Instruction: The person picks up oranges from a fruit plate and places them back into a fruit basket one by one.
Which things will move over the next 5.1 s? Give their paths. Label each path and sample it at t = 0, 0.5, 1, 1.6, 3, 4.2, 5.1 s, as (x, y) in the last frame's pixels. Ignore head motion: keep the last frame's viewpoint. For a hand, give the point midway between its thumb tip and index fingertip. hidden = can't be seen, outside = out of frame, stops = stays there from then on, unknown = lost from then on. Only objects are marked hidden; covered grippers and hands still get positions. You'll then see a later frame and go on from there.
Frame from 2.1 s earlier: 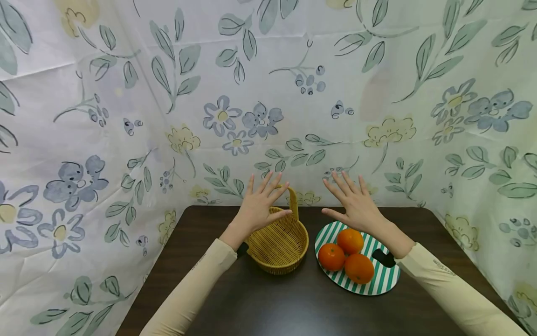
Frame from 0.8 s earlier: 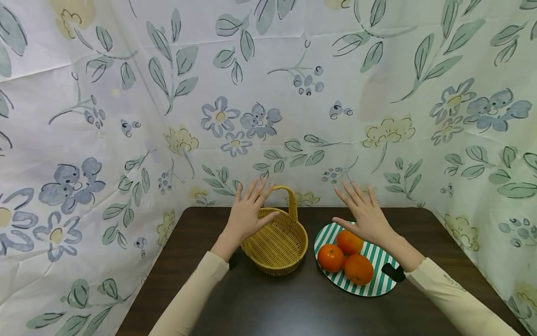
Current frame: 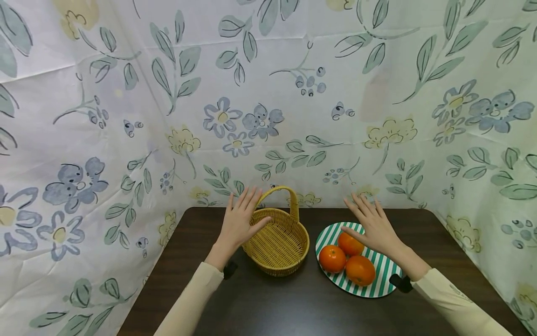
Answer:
left hand: (265, 205) (259, 208) (255, 213) (252, 217) (250, 231) (248, 244) (248, 246)
right hand: (345, 216) (348, 220) (349, 222) (351, 227) (353, 236) stops

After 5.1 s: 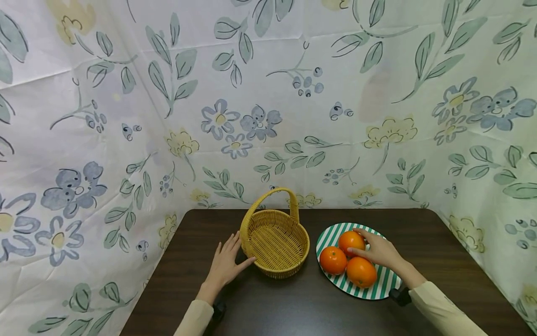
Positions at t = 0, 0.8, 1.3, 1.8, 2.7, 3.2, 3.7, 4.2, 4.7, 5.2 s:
orange: (352, 244) (352, 243) (353, 238) (348, 232) (335, 229) (331, 229) (324, 229) (317, 229) (313, 228) (308, 230)
right hand: (353, 241) (352, 240) (354, 235) (349, 229) (335, 226) (331, 226) (324, 225) (317, 226) (314, 226) unknown

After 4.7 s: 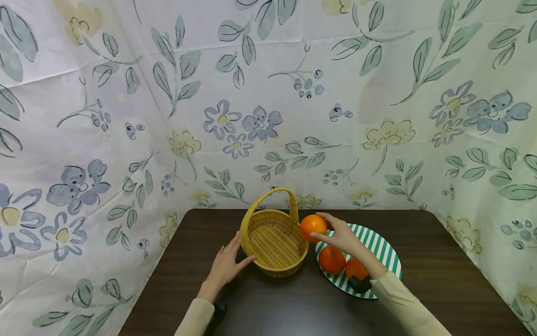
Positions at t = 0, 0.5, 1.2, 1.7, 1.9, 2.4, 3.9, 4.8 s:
orange: (313, 228) (308, 229) (301, 230) (296, 232) (295, 232) (291, 234) (280, 241) (273, 242)

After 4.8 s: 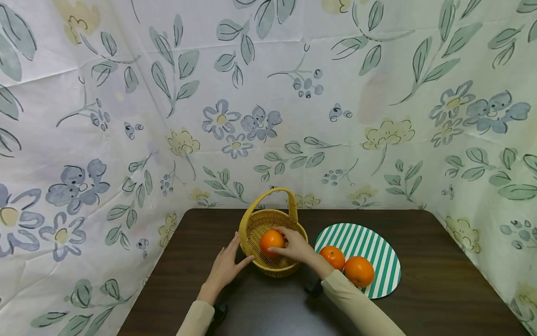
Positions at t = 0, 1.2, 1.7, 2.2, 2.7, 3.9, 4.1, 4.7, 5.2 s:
right hand: (270, 241) (263, 242) (261, 243) (260, 244) (263, 241) (272, 239) (274, 240) (282, 242) (289, 243)

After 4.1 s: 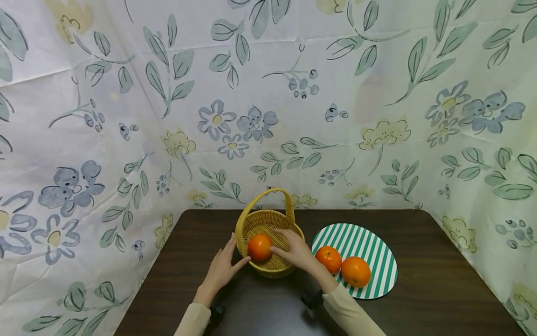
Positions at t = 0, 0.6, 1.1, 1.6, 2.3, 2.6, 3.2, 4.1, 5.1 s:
right hand: (270, 241) (279, 243) (285, 244) (294, 244) (302, 244) (306, 243) (311, 244) (322, 248) (324, 259)

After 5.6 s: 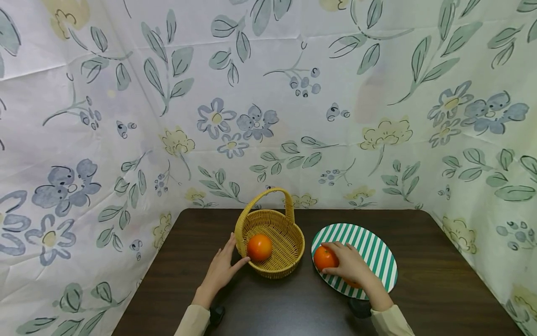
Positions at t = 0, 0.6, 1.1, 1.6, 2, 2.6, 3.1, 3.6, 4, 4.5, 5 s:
orange: (326, 259) (325, 258) (323, 252) (321, 245) (317, 243) (311, 240) (303, 239) (296, 237) (294, 238) (292, 236) (290, 235)
right hand: (322, 260) (321, 258) (320, 251) (319, 245) (316, 243) (308, 239) (300, 238) (293, 236) (290, 236) stops

